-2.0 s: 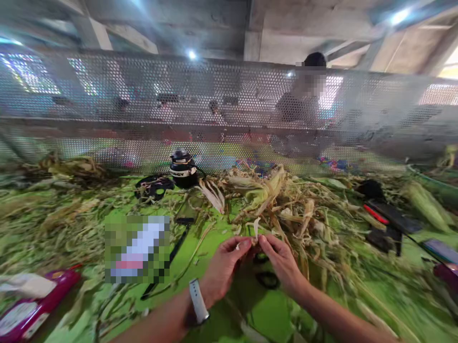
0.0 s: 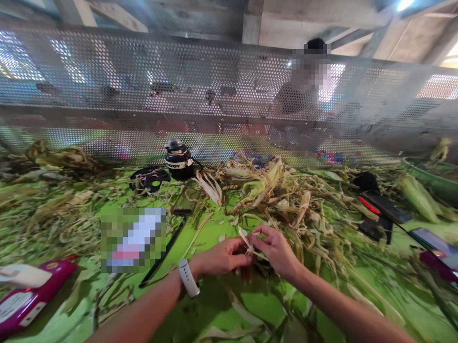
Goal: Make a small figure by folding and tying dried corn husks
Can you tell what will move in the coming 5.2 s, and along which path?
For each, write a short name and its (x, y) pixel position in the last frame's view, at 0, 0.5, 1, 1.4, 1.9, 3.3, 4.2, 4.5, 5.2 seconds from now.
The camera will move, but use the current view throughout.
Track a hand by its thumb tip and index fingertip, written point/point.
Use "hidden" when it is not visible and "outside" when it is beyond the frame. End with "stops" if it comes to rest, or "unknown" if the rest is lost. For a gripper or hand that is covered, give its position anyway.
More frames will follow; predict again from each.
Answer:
knotted pale corn husk strips: (250, 245) (251, 255) (254, 252) (249, 251) (252, 254) (245, 223) (245, 222) (245, 229) (248, 232)
left hand: (260, 258)/(259, 258) (261, 269)/(250, 273) (259, 244)/(248, 261) (261, 261)/(245, 266) (267, 267)/(252, 278) (245, 226)/(251, 224) (246, 226)/(248, 221) (246, 226)/(247, 228) (243, 224)/(248, 226)
right hand: (249, 236)/(251, 242) (249, 239)/(252, 244) (255, 233)/(257, 242) (247, 249)/(243, 244) (250, 241)/(250, 243) (275, 217)/(275, 232) (253, 240)/(258, 254) (258, 237)/(254, 227) (254, 238)/(250, 239)

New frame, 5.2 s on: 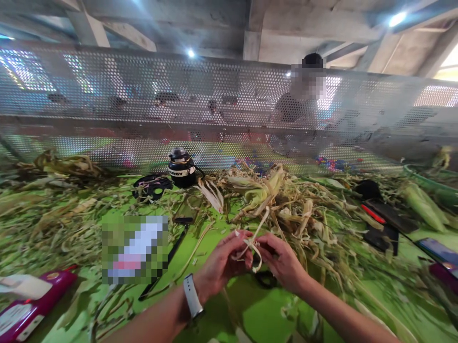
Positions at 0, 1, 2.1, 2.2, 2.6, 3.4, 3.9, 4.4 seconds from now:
knotted pale corn husk strips: (250, 242) (248, 242) (253, 236) (254, 237) (254, 251) (251, 238) (249, 241) (252, 247)
left hand: (245, 234)/(250, 236) (249, 241)/(249, 239) (247, 240)/(252, 236) (249, 242)/(253, 236) (258, 249)/(260, 249) (253, 244)/(252, 234) (255, 242)/(250, 239) (260, 251)/(258, 250)
right hand: (256, 249)/(252, 249) (255, 249)/(252, 255) (261, 242)/(257, 248) (261, 246)/(257, 245) (259, 258)/(255, 259) (267, 234)/(269, 250) (264, 236)/(269, 253) (264, 244)/(258, 239)

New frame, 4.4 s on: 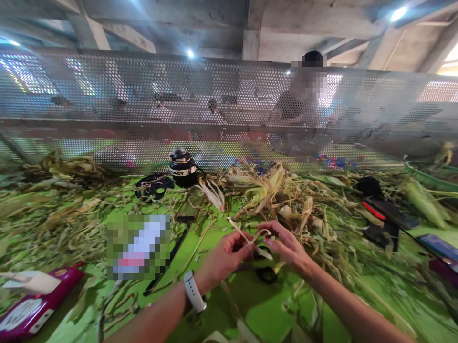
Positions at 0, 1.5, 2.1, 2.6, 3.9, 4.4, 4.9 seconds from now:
knotted pale corn husk strips: (252, 243) (248, 234) (246, 236) (254, 247) (241, 234) (258, 246) (255, 243)
left hand: (260, 247)/(258, 246) (246, 233)/(250, 234) (255, 240)/(252, 233) (255, 263)/(259, 267) (247, 232)/(238, 216) (262, 256)/(271, 244) (260, 250)/(256, 235)
right hand: (264, 240)/(258, 235) (265, 256)/(251, 248) (255, 259)/(249, 257) (259, 246)/(254, 243) (259, 255)/(248, 252) (266, 241)/(262, 241) (263, 240)/(261, 240)

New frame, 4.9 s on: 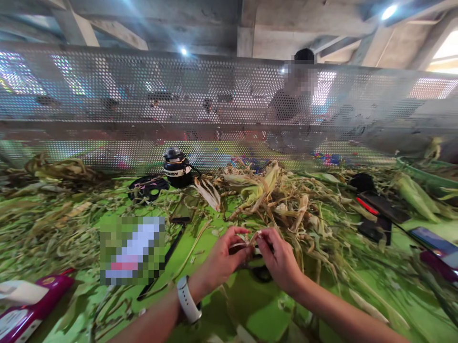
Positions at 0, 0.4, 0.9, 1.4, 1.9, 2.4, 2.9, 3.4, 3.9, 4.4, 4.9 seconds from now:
knotted pale corn husk strips: (250, 242) (245, 235) (243, 235) (248, 242) (243, 236) (246, 237) (245, 246) (251, 239) (242, 238) (242, 239) (249, 241)
left hand: (256, 249)/(252, 234) (244, 237)/(243, 230) (245, 236)/(243, 230) (255, 249)/(254, 245) (244, 235)/(241, 231) (247, 240)/(244, 240) (249, 251)/(252, 251) (250, 241)/(250, 236) (245, 234)/(241, 231) (246, 238)/(244, 234) (249, 244)/(249, 239)
right hand: (259, 239)/(257, 239) (252, 245)/(256, 228) (252, 248)/(249, 246) (255, 239)/(255, 236) (251, 251)/(246, 241) (257, 252)/(246, 245) (251, 245)/(250, 250) (254, 238)/(253, 242) (247, 244)/(249, 236) (254, 251)/(245, 244) (255, 236)/(256, 243)

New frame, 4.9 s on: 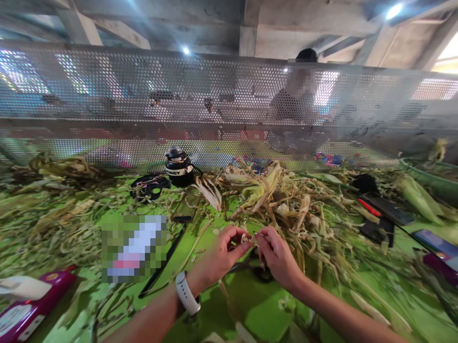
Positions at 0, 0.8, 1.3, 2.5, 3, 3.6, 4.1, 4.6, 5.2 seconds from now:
knotted pale corn husk strips: (250, 241) (248, 239) (244, 235) (253, 247) (256, 254) (258, 263) (249, 243) (242, 229) (243, 229)
left hand: (250, 245)/(250, 239) (255, 244)/(252, 239) (248, 239)/(243, 232) (259, 256)/(265, 256) (260, 263)/(264, 258) (263, 275)/(265, 271) (256, 248)/(255, 250) (248, 235)/(247, 232) (248, 234)/(247, 230)
right hand: (256, 237)/(257, 243) (253, 238)/(254, 245) (258, 241)/(249, 234) (254, 237)/(256, 243) (252, 241)/(259, 247) (256, 238)/(258, 245) (255, 238)/(263, 254) (261, 234)/(268, 249) (252, 245)/(255, 259)

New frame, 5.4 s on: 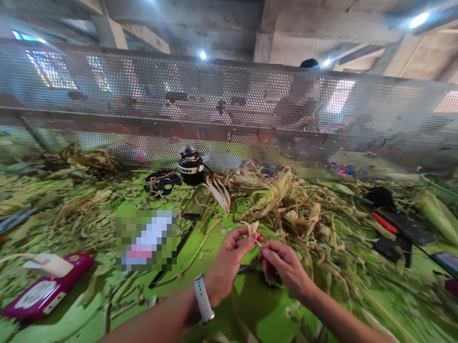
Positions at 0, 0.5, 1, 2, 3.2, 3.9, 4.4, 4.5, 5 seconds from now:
knotted pale corn husk strips: (253, 232) (256, 236) (259, 241) (266, 267) (259, 241) (262, 245) (265, 256) (258, 250) (273, 270)
left hand: (258, 236)/(255, 233) (260, 241)/(259, 238) (263, 244)/(264, 243) (279, 275)/(272, 289) (264, 245)/(261, 249) (264, 244)/(262, 248) (275, 264)/(269, 267) (276, 265)/(274, 270) (274, 262)/(272, 273)
right hand: (261, 249)/(261, 261) (252, 260)/(249, 264) (241, 277)/(247, 283) (263, 250)/(259, 248) (263, 245)/(270, 266) (272, 238)/(274, 258) (266, 241)/(264, 254) (261, 251)/(253, 248) (267, 242)/(263, 235)

